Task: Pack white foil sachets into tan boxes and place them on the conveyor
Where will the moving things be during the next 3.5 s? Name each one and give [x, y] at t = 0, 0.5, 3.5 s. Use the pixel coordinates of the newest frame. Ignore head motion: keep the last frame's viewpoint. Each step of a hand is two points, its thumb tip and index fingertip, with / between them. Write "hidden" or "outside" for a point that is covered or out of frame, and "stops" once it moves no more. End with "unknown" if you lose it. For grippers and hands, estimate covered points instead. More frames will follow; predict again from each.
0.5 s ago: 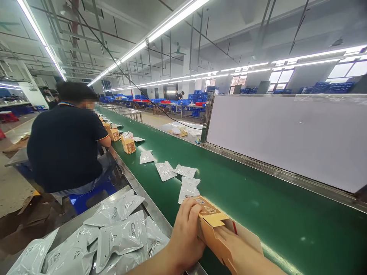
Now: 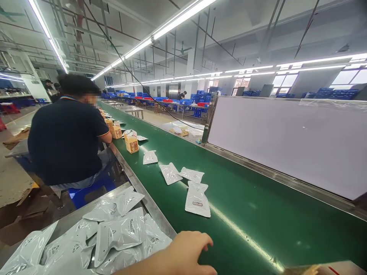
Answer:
left hand: outside/[214, 247] [185, 192]/[181, 170] [78, 244]/[68, 218]

